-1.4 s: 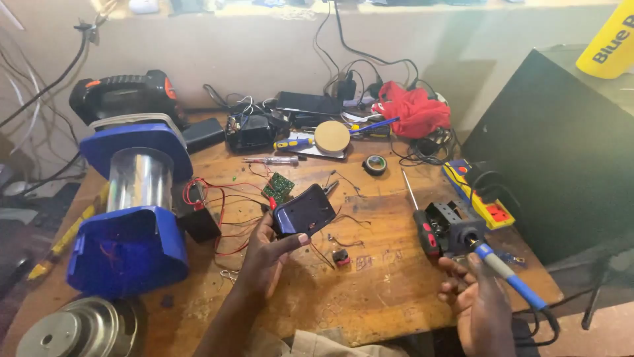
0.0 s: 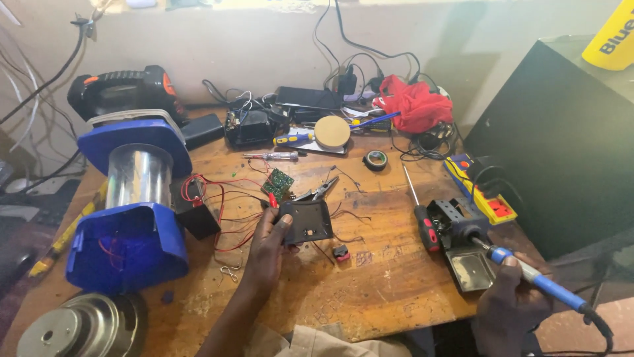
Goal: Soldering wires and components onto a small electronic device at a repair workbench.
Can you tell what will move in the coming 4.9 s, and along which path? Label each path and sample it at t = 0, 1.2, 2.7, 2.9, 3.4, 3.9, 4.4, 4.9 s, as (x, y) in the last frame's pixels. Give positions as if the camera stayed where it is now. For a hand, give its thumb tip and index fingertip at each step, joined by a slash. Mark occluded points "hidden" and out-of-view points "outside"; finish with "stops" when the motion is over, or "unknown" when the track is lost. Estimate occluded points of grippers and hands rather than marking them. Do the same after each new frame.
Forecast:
black plastic device casing: (305, 222) (294, 222) stops
blue-handled soldering iron: (509, 260) (379, 237) (344, 248) (342, 250) (335, 264) (331, 269) (330, 272) (329, 273)
left hand: (287, 217)/(294, 214) (281, 228)/(287, 226) (272, 226)/(281, 222) (272, 227)/(282, 224) (272, 229)/(281, 224) (273, 229)/(280, 220) (273, 228)/(281, 227) (273, 230)/(278, 218)
right hand: (517, 263)/(516, 259) (382, 236)/(382, 231) (342, 251)/(348, 245) (340, 252)/(344, 247) (333, 263)/(337, 266) (329, 266)/(337, 273) (328, 270)/(337, 275) (328, 273)/(336, 276)

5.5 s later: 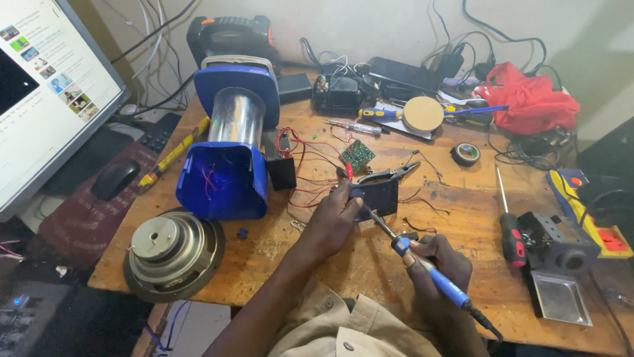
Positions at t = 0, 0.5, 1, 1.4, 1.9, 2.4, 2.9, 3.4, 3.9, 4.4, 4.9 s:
blue-handled soldering iron: (410, 254) (411, 254) (414, 253) (421, 253) (415, 251) (422, 253) (424, 252) (419, 255) (425, 254) stops
left hand: (359, 197)/(361, 195) (360, 197)/(366, 198) (360, 197)/(358, 181) (359, 196)/(350, 177) (361, 198)/(367, 194) (360, 199)/(363, 200) (363, 199)/(353, 177) (363, 198)/(365, 196) (364, 198)/(369, 190) (364, 198)/(369, 201) (364, 198)/(360, 182)
right hand: (408, 255)/(418, 262) (410, 254)/(417, 262) (413, 253)/(416, 256) (423, 254)/(425, 257) (416, 251)/(417, 259) (426, 255)/(426, 258) (427, 252)/(426, 259) (422, 255)/(424, 260) (427, 251)/(428, 259) stops

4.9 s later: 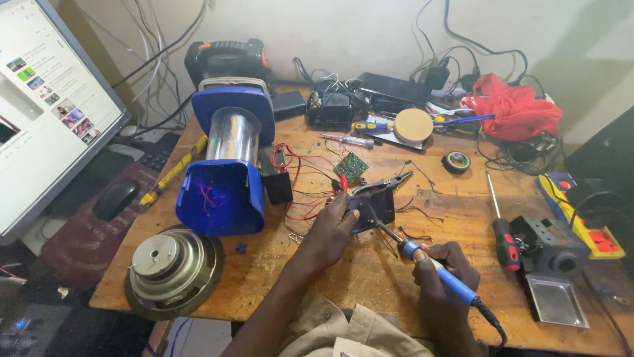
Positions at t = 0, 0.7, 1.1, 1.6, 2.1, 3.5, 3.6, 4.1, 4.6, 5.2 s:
left hand: (357, 209)/(353, 193) (357, 208)/(359, 196) (357, 209)/(363, 210) (357, 209)/(354, 191) (358, 211)/(349, 188) (357, 213)/(348, 192) (357, 213)/(354, 192) (357, 212)/(347, 191) (356, 211)/(348, 190) (357, 210)/(350, 185)

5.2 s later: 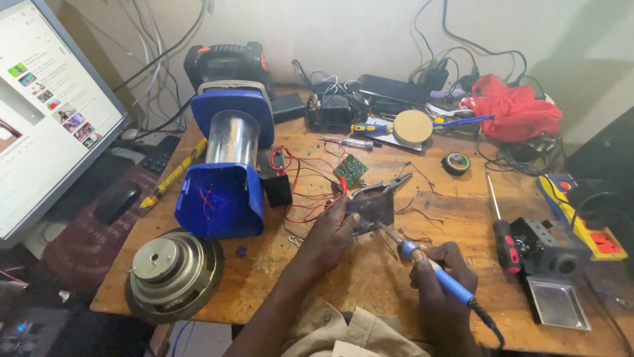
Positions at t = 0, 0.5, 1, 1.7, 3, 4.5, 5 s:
blue-handled soldering iron: (418, 259) (411, 264) (418, 259) (422, 256) (450, 237) (425, 245) (424, 245)
left hand: (356, 213)/(349, 188) (355, 214)/(355, 197) (357, 211)/(348, 193) (355, 214)/(362, 209) (354, 216)/(361, 213) (354, 213)/(359, 214) (355, 213)/(363, 205)
right hand: (420, 257)/(421, 267) (414, 263)/(414, 274) (419, 255)/(418, 263) (422, 251)/(424, 262) (448, 230)/(454, 243) (423, 237)/(427, 250) (422, 239)/(425, 254)

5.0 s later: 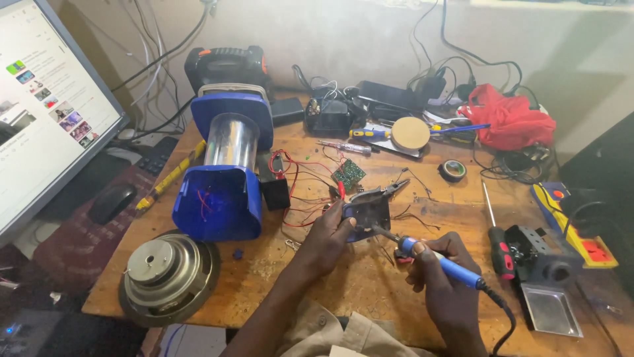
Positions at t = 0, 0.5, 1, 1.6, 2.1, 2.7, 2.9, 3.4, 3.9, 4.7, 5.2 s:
blue-handled soldering iron: (421, 251) (421, 251) (419, 252) (415, 255) (420, 251) (492, 262) (517, 270) (529, 275) (622, 320) (496, 246) (468, 214)
left hand: (353, 218)/(361, 210) (351, 218)/(356, 214) (355, 218)/(346, 196) (351, 219)/(360, 211) (352, 218)/(360, 207) (346, 215)/(351, 218) (346, 213)/(356, 213) (350, 221)/(350, 222) (346, 215)/(352, 212) (352, 225)/(352, 224) (376, 189)/(369, 195)
right hand: (420, 245)/(423, 260) (421, 243)/(423, 258) (419, 246)/(421, 258) (412, 247)/(417, 260) (419, 243)/(422, 257) (499, 256)/(504, 267) (524, 266)/(526, 276) (545, 274)/(527, 273) outside/(624, 342) (502, 245)/(504, 244) (469, 213)/(469, 209)

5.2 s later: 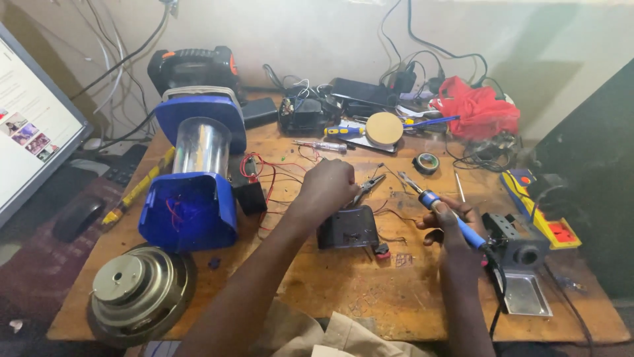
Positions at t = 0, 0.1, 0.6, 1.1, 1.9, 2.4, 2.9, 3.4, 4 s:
blue-handled soldering iron: (439, 207) (440, 208) (445, 209) (458, 208) (472, 210) (477, 208) (463, 213) (459, 211) (475, 230)
needle-nose pliers: (363, 188) (362, 188) (369, 185) (385, 172) (392, 171) (393, 168) (385, 173) (382, 173) (351, 137)
left hand: (350, 187)/(344, 194) (351, 198)/(345, 195) (364, 191)/(351, 184) (383, 175)/(366, 184) (379, 181)/(366, 181) (379, 182)/(368, 181) (376, 191)/(368, 185) (371, 194)/(362, 191) (339, 155)/(335, 160)
right hand: (440, 206)/(440, 202) (446, 207)/(443, 202) (454, 210)/(448, 202) (469, 216)/(464, 204) (491, 219)/(482, 207) (499, 218)/(485, 205) (461, 230)/(469, 222) (460, 224)/(472, 215) (488, 239)/(485, 230)

